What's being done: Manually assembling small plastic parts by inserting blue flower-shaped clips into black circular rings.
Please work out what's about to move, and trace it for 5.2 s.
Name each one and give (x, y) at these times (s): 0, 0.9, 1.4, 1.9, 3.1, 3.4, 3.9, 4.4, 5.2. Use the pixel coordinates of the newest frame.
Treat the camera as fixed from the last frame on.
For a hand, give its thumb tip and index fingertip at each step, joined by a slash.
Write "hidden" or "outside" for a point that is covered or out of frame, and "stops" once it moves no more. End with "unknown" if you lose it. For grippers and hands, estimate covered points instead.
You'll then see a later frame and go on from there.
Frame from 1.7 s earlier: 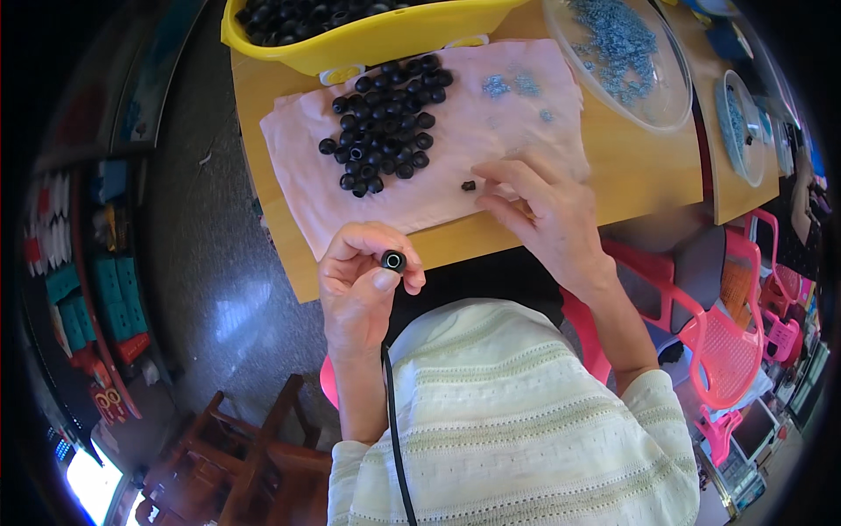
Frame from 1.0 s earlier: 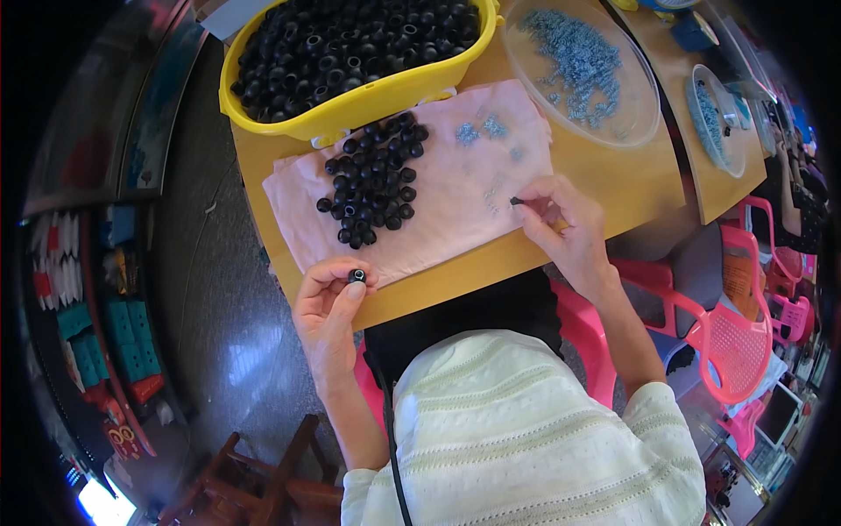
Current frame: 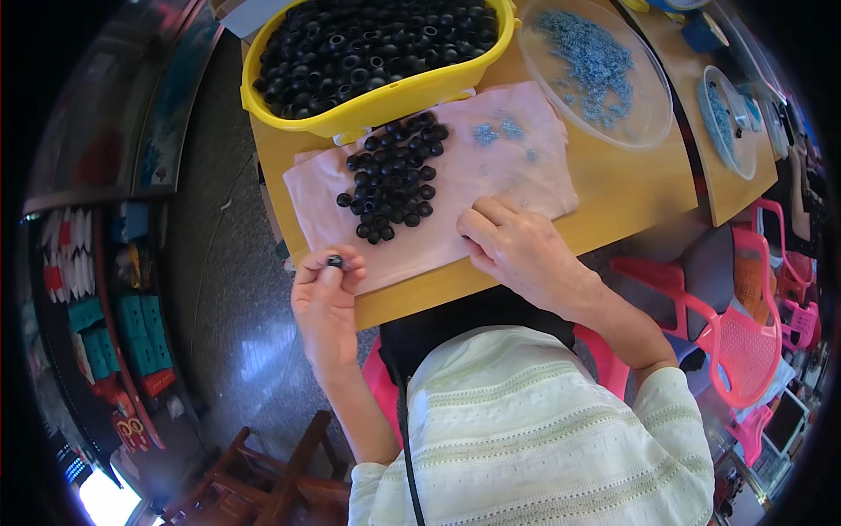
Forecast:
black round bead shell: (335, 263) (321, 202) (317, 203) (317, 207) (333, 193) (330, 201) hidden hidden hidden
pile of black beads: (392, 178) (392, 178) (392, 178) (392, 178) (392, 178) (392, 178) (402, 176) (408, 175) (411, 184)
left hand: (332, 270)/(334, 250) (323, 208)/(314, 195) (317, 209)/(311, 197) (318, 213)/(311, 202) (339, 196)/(328, 185) (335, 206)/(323, 192) (377, 169)/(363, 154) (394, 166)/(381, 153) (411, 177)/(398, 161)
right hand: (478, 245)/(480, 234) (552, 181)/(556, 171) (556, 172)/(560, 163) (528, 144)/(535, 123) (532, 149)/(536, 130) (540, 145)/(543, 130) (443, 149)/(446, 134) (443, 156)/(448, 141) (447, 179)/(446, 163)

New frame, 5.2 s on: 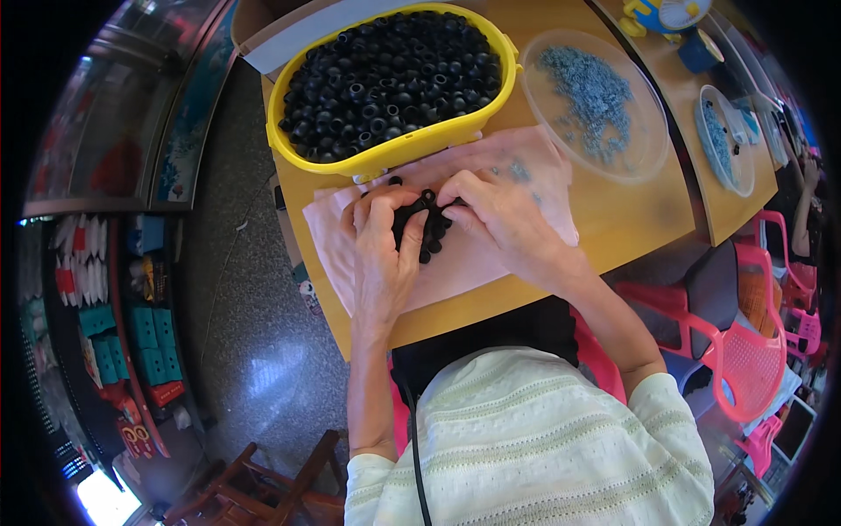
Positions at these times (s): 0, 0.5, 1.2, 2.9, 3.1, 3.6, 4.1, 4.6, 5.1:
black round bead shell: hidden hidden (474, 279) (495, 248) (487, 237) (469, 262) (490, 305) stops
small black plug: hidden hidden hidden hidden hidden (553, 250) (512, 304) (505, 306) (501, 306)
pile of black beads: (423, 221) (428, 223) (405, 225) stops
left hand: (423, 214)/(412, 200) (424, 237)/(415, 220) (475, 290)/(469, 273) (492, 256)/(489, 238) (490, 246)/(482, 227) (470, 277)/(463, 254) (489, 319)/(478, 294) stops
right hand: (456, 216)/(455, 202) (525, 223)/(526, 206) (501, 266)/(501, 254) (568, 248)/(572, 241) (569, 249)/(573, 242) (561, 253)/(562, 242) (523, 307)/(518, 291) (514, 310)/(508, 297) (508, 310)/(507, 296)

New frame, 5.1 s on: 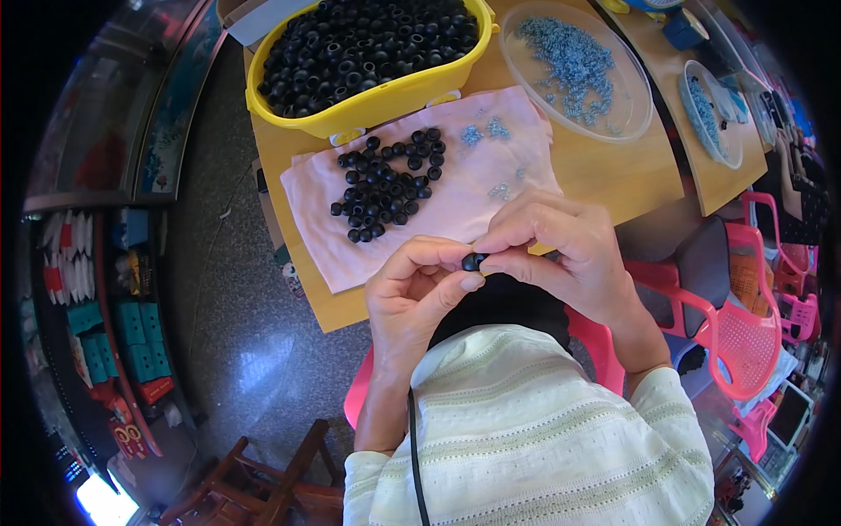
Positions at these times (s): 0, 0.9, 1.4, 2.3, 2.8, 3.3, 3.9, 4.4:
tangle of small metal springs: hidden hidden hidden (498, 201) (505, 235) (492, 231) (498, 204) (497, 211)
left hand: (474, 280)/(461, 252) (478, 279)/(467, 259) (488, 274)/(484, 258) (433, 154)/(435, 122) (497, 238)/(508, 215) (488, 239)/(487, 218) (474, 224)/(467, 217) (488, 220)/(491, 194)
right hand: (491, 263)/(488, 246) (503, 278)/(505, 252) (510, 278)/(513, 255) (531, 189)/(524, 176) (522, 230)/(515, 226) (512, 223)/(505, 229) (512, 206)/(503, 196) (509, 199)/(500, 204)

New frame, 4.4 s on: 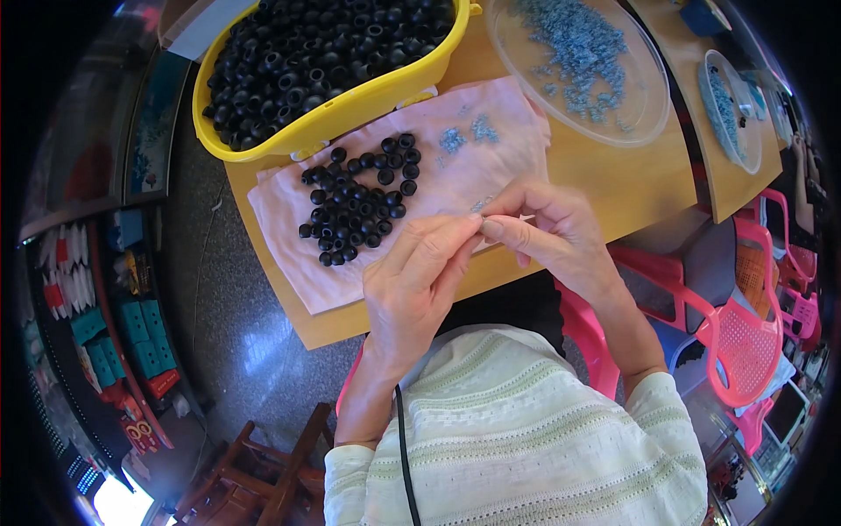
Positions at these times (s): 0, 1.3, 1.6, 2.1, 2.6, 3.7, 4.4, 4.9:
tangle of small metal springs: (481, 227) (467, 244) (469, 247) (466, 236) (474, 246) (483, 205) hidden hidden
left hand: (469, 241)/(471, 217) (451, 240)/(455, 244) (451, 234)/(459, 246) (451, 233)/(458, 241) (461, 261)/(458, 252) (451, 244)/(444, 228) stops
right hand: (492, 222)/(484, 223) (479, 260)/(479, 241) (482, 260)/(485, 243) (483, 239)/(475, 237) (487, 246)/(482, 241) (504, 215)/(505, 198) (504, 223)/(512, 213) (497, 214)/(502, 199)

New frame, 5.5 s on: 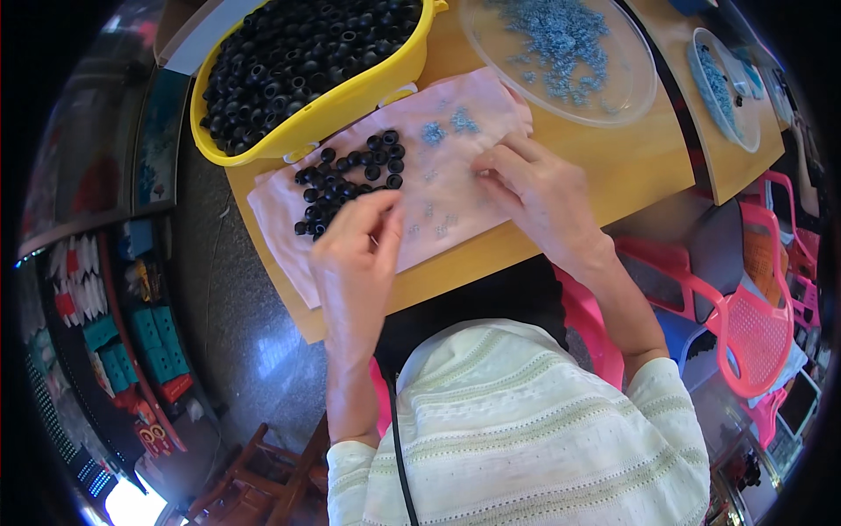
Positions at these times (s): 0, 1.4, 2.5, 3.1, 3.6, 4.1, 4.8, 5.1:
black round bead shell: hidden (408, 297) hidden (359, 213) (354, 243) (378, 261) (417, 256) (417, 258)
small metal spring: hidden (417, 304) hidden (362, 212) (356, 242) (379, 259) (420, 254) (420, 257)
small black plug: hidden hidden hidden hidden (369, 44) (494, 177) (477, 200) (468, 213)
left hand: (398, 214)/(392, 202) (391, 311)/(400, 273) (347, 237)/(334, 215) (357, 226)/(355, 202) (350, 255)/(344, 236) (375, 272)/(371, 250) (414, 268)/(409, 248) (414, 269)/(411, 248)
right hand: (489, 179)/(488, 172) (436, 309)/(434, 300) (376, 253)/(347, 221) (320, 55)/(315, 48) (393, 56)/(397, 35) (515, 190)/(516, 176) (507, 184)/(506, 172) (510, 183)/(505, 173)

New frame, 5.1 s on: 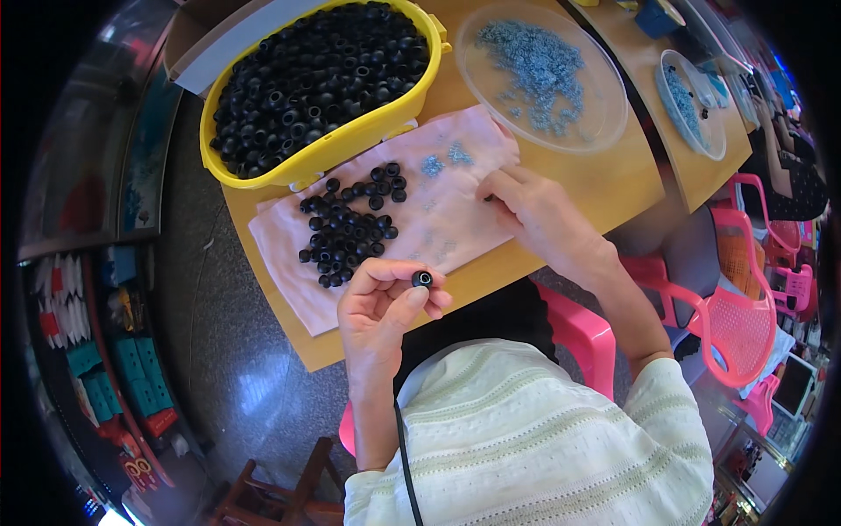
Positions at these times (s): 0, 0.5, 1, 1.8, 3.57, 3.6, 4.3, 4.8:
black round bead shell: (422, 280) (420, 289) (429, 298) (432, 297) hidden hidden hidden hidden
small black plug: (466, 237) (453, 260) (432, 290) (436, 292) hidden hidden hidden hidden
left hand: (419, 290)/(415, 271) (415, 307)/(408, 282) (422, 313)/(413, 285) (423, 313)/(421, 285) (429, 283)/(420, 265) (428, 277)/(418, 260) (206, 44)/(195, 37) (319, 219)/(324, 197)
right hand: (498, 210)/(494, 200) (464, 259)/(457, 245) (446, 291)/(430, 277) (449, 295)/(435, 283) (461, 272)/(442, 261) (460, 268)/(441, 257) (317, 106)/(320, 96) (355, 169)/(344, 138)

